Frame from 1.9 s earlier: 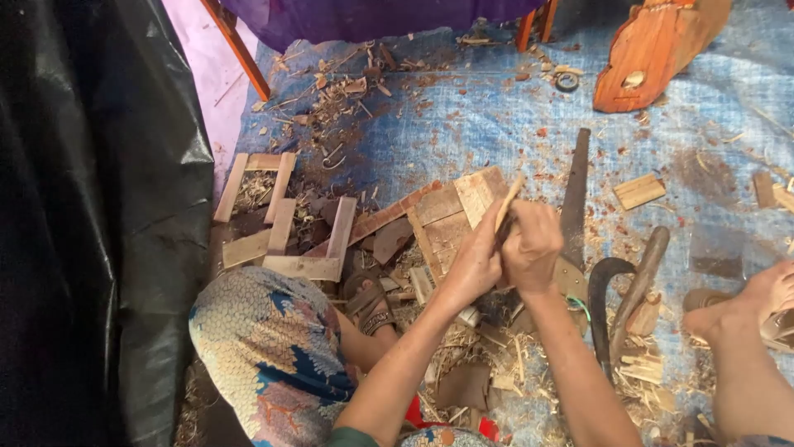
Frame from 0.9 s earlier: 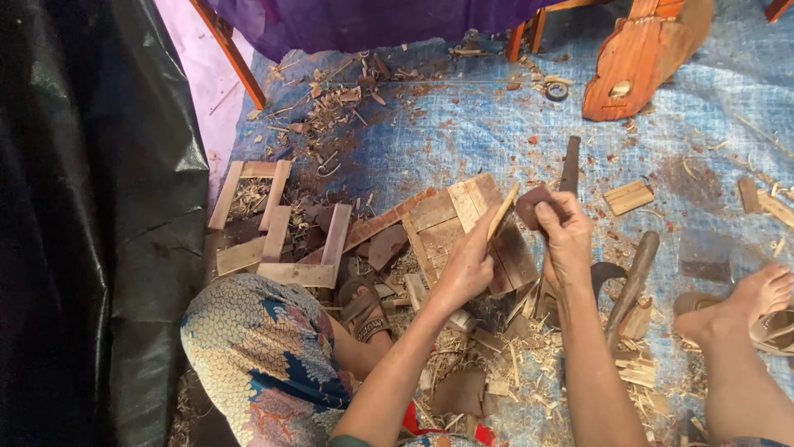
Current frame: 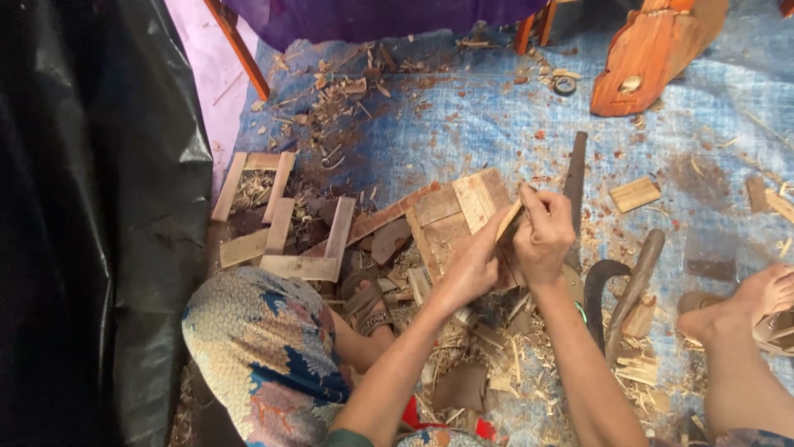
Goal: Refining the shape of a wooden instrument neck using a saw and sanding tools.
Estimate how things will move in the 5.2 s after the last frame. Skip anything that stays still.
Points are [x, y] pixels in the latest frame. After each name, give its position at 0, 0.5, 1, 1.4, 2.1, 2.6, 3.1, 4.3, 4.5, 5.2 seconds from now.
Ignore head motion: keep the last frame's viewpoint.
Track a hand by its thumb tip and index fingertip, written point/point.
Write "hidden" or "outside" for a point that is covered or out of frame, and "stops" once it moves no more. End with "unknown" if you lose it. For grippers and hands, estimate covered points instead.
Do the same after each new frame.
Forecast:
round wooden board with braces: [506, 225] [503, 202] [503, 225] [499, 227] [499, 208] [501, 226] [497, 226] [510, 217] [502, 213] [523, 231]
reddish-brown sandpaper piece: [525, 199] [519, 205] [513, 212] hidden hidden hidden hidden [557, 206] stops
left hand: [492, 256]/[512, 199] [493, 251]/[509, 197] [496, 257]/[515, 202] [493, 256]/[513, 205] [491, 247]/[497, 190] [493, 253]/[514, 202] [502, 249]/[509, 191] [491, 241]/[520, 196] [493, 242]/[491, 187] [504, 246]/[520, 231]
right hand: [534, 204]/[518, 188] [503, 215]/[490, 201] [525, 201]/[513, 187] [522, 206]/[509, 192] [505, 214]/[491, 199] [528, 205]/[512, 191] [513, 218]/[502, 208] [565, 204]/[568, 198] [567, 201]/[572, 194] [566, 203]/[549, 204]

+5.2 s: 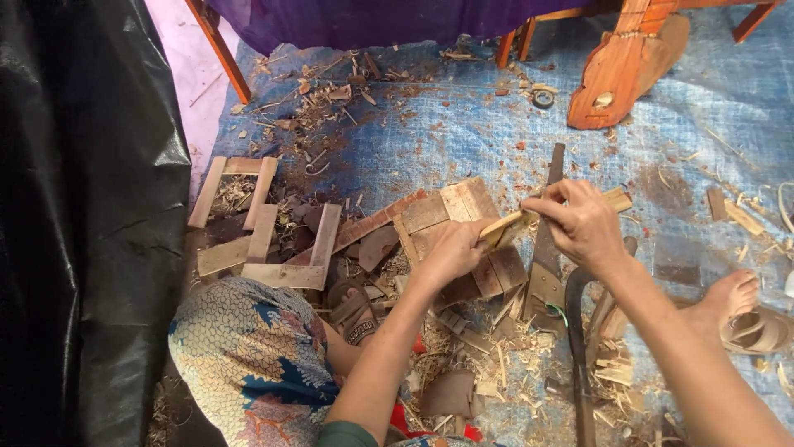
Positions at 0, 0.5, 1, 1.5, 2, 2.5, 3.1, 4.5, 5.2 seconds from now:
round wooden board with braces: [504, 232] [504, 232] [473, 245] [464, 251] [463, 232] [460, 255] [453, 248] [457, 244] [459, 239]
reddish-brown sandpaper piece: [536, 202] [543, 227] [490, 246] [472, 242] [459, 248] [467, 234] [457, 214] [461, 223] [465, 223]
left hand: [486, 247]/[501, 232] [477, 218]/[481, 207] [465, 174]/[465, 201] [453, 174]/[457, 203] [450, 166]/[455, 196] [461, 163]/[463, 194] [451, 163]/[455, 196] [460, 155]/[463, 187] [460, 149]/[464, 180]
right hand: [544, 206]/[528, 206] [539, 226]/[525, 214] [485, 245]/[477, 236] [469, 249]/[468, 233] [468, 257]/[451, 248] [475, 239]/[457, 225] [467, 220]/[453, 216] [472, 225]/[457, 216] [468, 225]/[458, 222]

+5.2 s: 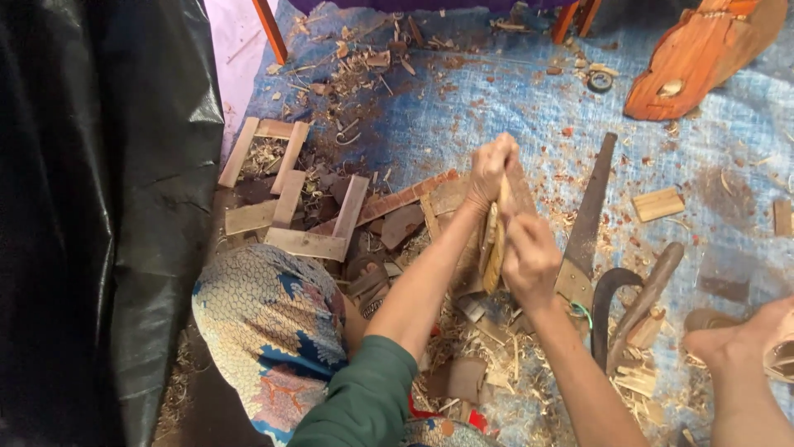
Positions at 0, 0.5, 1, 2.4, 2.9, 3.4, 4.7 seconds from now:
round wooden board with braces: [495, 233] [490, 228] [504, 220] [492, 222] [496, 224] [491, 219] [499, 220]
reddish-brown sandpaper piece: [506, 219] [503, 229] [528, 219] [512, 195] [512, 180] [501, 215] [524, 196]
left hand: [509, 138]/[508, 172] [502, 146]/[507, 169] [515, 144]/[521, 156] [515, 145]/[513, 161] [517, 149]/[516, 162] [513, 145]/[512, 160] [527, 147]/[526, 156]
right hand: [509, 221]/[498, 217] [504, 230]/[495, 213] [525, 221]/[520, 209] [518, 207]/[502, 207] [521, 186]/[507, 183] [511, 222]/[495, 222] [527, 201]/[514, 198]

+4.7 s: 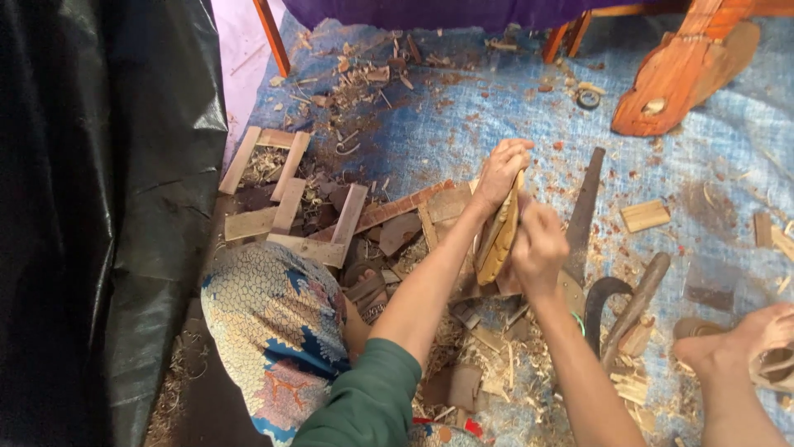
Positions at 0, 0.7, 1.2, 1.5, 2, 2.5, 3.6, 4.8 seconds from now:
round wooden board with braces: [499, 231] [524, 238] [496, 242] [489, 237] [485, 241] [502, 242] [501, 241] [492, 238]
reddish-brown sandpaper piece: [524, 207] [583, 226] [580, 226] [552, 220] [503, 215] [523, 212] [525, 212] hidden
left hand: [527, 161]/[526, 170] [521, 185]/[509, 186] [490, 257]/[479, 251] [476, 256]/[477, 250] [477, 270]/[489, 223] [482, 278]/[503, 231] [484, 277]/[502, 232] [482, 271]/[501, 219]
right hand: [526, 212]/[514, 209] [582, 231]/[576, 218] [574, 234]/[579, 221] [556, 227]/[551, 214] [502, 227]/[491, 207] [528, 214]/[519, 199] [526, 217]/[525, 203] [512, 235]/[504, 213]

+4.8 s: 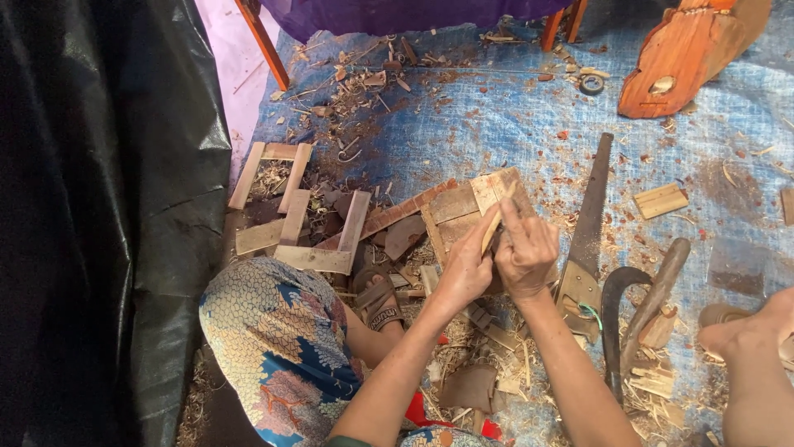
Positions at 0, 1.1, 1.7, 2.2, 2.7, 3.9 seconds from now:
left hand: [488, 257]/[501, 204] [483, 258]/[499, 216] [487, 258]/[500, 223] [482, 258]/[495, 216] [484, 259]/[502, 217] [475, 262]/[491, 216]
right hand: [516, 219]/[505, 197] [522, 194]/[508, 170] [513, 201]/[500, 208] [535, 208]/[529, 184] [527, 202]/[514, 182] [525, 203]/[511, 177]

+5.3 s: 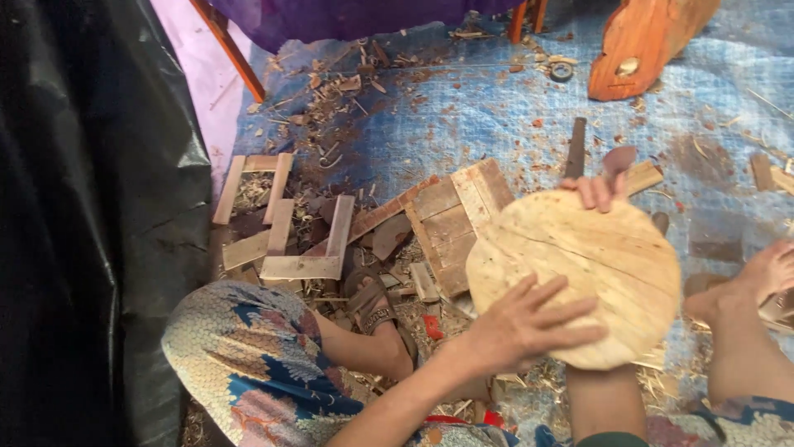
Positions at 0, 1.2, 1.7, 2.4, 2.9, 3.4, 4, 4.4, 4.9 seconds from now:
round wooden board with braces: [574, 276] [626, 287] [577, 258] [498, 247] [469, 237] [469, 241] [477, 240] [486, 239] [480, 236]
reddish-brown sandpaper piece: [618, 161] [711, 165] [628, 172] [546, 178] [540, 196] [556, 246] [526, 303] [530, 313] [530, 313]
left hand: [553, 319]/[599, 327] [532, 317]/[518, 263] [544, 322]/[534, 268] [481, 267]/[487, 246] [452, 252]/[455, 226] [462, 231]/[460, 218] [478, 197]/[480, 180] [487, 200]/[482, 179] [487, 228]/[484, 197]
right hand: [580, 193]/[585, 176] [707, 181]/[697, 205] [658, 205]/[634, 184] [559, 181]/[557, 160] [547, 194]/[539, 178] [560, 250]/[555, 237] [534, 300]/[529, 293] [515, 318]/[512, 316] [560, 320]/[568, 308]

